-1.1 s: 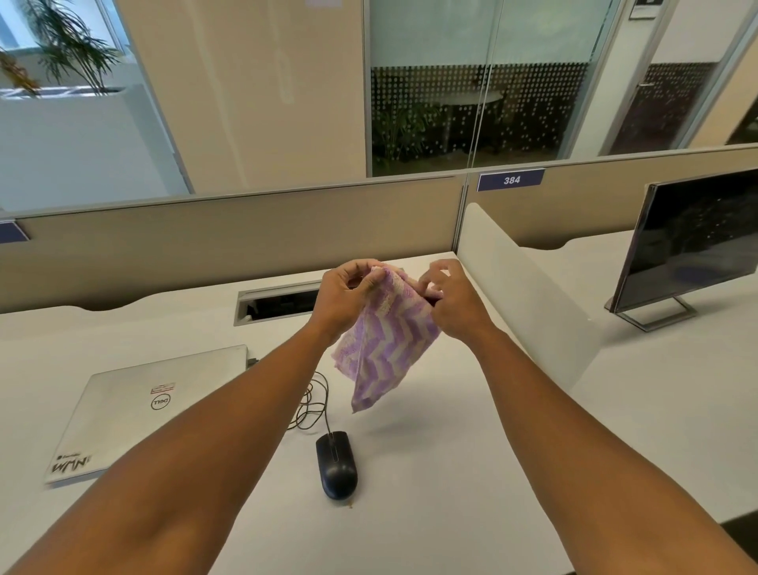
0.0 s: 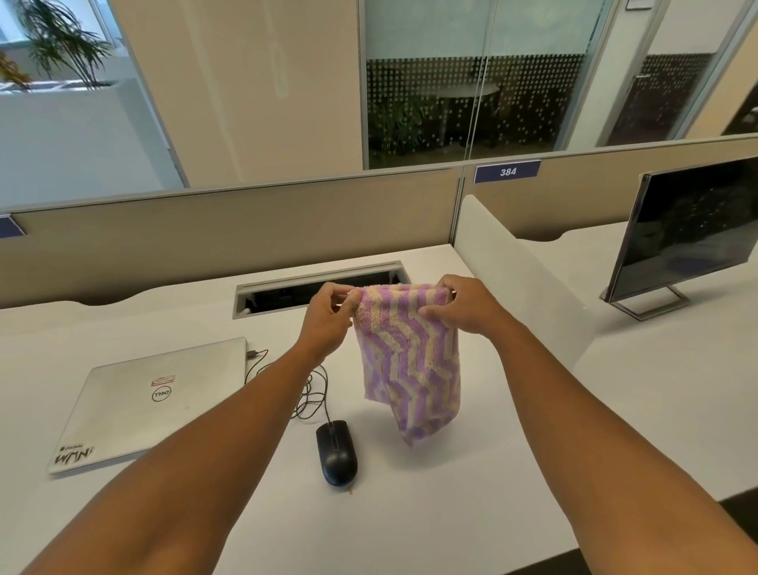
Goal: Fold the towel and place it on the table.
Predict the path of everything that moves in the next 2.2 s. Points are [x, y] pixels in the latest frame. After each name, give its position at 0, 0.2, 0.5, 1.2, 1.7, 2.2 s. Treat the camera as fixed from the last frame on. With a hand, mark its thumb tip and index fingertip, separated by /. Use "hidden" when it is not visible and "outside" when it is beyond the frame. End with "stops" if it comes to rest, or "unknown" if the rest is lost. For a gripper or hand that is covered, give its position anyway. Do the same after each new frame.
purple and yellow zigzag towel: [409, 353] [400, 347] [397, 305] [408, 397] stops
left hand: [357, 291]/[356, 294] [354, 294]/[347, 286] [364, 301]/[367, 294] [413, 420]/[405, 417] [406, 408]/[392, 381] [406, 410]/[389, 386]
right hand: [419, 309]/[433, 302] [436, 305]/[432, 305] [450, 309]/[437, 307] [452, 400]/[446, 402] [410, 414]/[409, 384] [409, 414]/[408, 386]

